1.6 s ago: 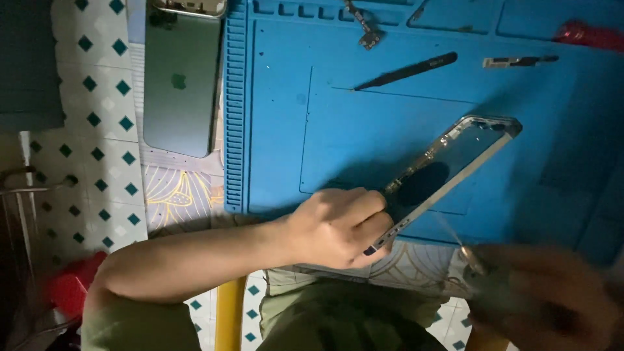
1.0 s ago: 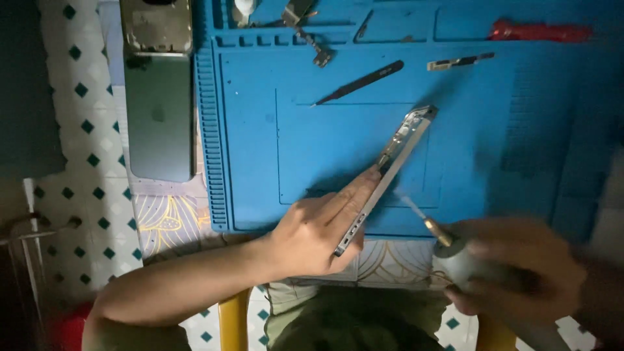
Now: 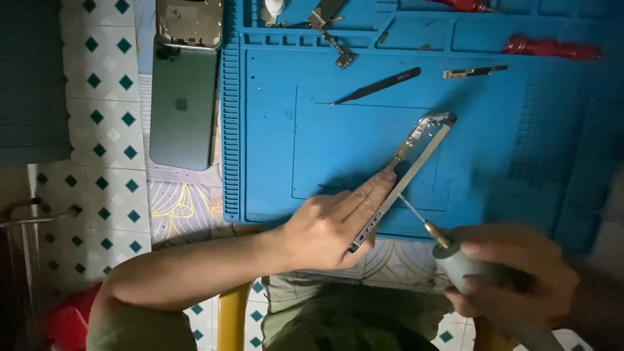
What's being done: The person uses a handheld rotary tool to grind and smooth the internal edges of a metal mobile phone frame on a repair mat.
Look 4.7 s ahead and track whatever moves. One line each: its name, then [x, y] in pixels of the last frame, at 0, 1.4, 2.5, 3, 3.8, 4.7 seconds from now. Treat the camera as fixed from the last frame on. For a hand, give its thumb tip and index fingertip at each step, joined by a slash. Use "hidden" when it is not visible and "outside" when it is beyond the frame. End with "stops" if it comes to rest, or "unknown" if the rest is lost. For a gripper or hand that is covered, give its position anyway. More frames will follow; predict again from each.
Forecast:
gray handheld rotary tool: [479, 285] [471, 294] [450, 304] [455, 296] [466, 298] [455, 293]
right hand: [452, 299]/[460, 270] [448, 300]/[459, 263] [440, 312]/[444, 276] [437, 308]/[444, 307] [438, 300]/[445, 277] [437, 297]/[446, 298]

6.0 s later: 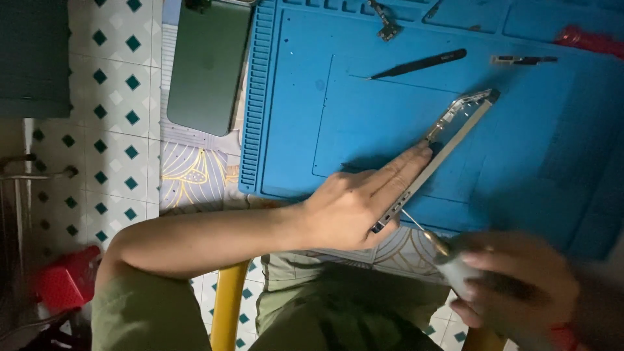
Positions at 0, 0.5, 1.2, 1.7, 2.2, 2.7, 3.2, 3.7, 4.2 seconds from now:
gray handheld rotary tool: [478, 291] [483, 297] [471, 303] [466, 295] [473, 300] [473, 302] [470, 304] [471, 302] [473, 298]
left hand: [405, 216]/[422, 158] [386, 194]/[421, 160] [389, 190]/[421, 159] [395, 194]/[421, 161] [389, 190]/[422, 160] [394, 192]/[422, 159] [389, 192]/[421, 159] [391, 193]/[421, 160] [386, 190]/[421, 160]
right hand: [453, 306]/[466, 293] [460, 311]/[473, 304] [446, 315]/[459, 308] [451, 314]/[461, 304] [442, 318]/[461, 312] [443, 319]/[459, 310] [441, 316]/[455, 313] [447, 322]/[456, 314] [444, 313]/[459, 310]

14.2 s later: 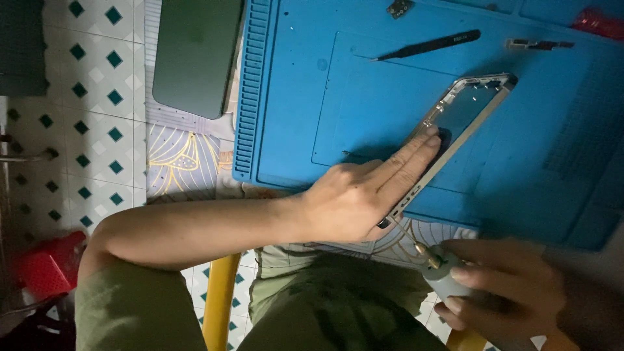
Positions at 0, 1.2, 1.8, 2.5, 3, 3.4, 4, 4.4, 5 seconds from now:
metal phone frame: [446, 145] [448, 145] [449, 145] [451, 149] [451, 149] [451, 148] [453, 150] stops
gray handheld rotary tool: [463, 296] [466, 295] [469, 291] [472, 290] [472, 290] [472, 290] [476, 289] stops
left hand: [395, 184]/[431, 150] [391, 183]/[432, 149] [390, 179]/[433, 154] [382, 182]/[434, 155] [383, 183]/[433, 154] stops
right hand: [437, 315]/[454, 304] [438, 311]/[456, 305] [443, 317]/[457, 305] [442, 314]/[459, 305] [444, 309]/[462, 301] [442, 313]/[461, 305] [445, 311]/[459, 303] [447, 309]/[462, 299] [452, 312]/[465, 301]

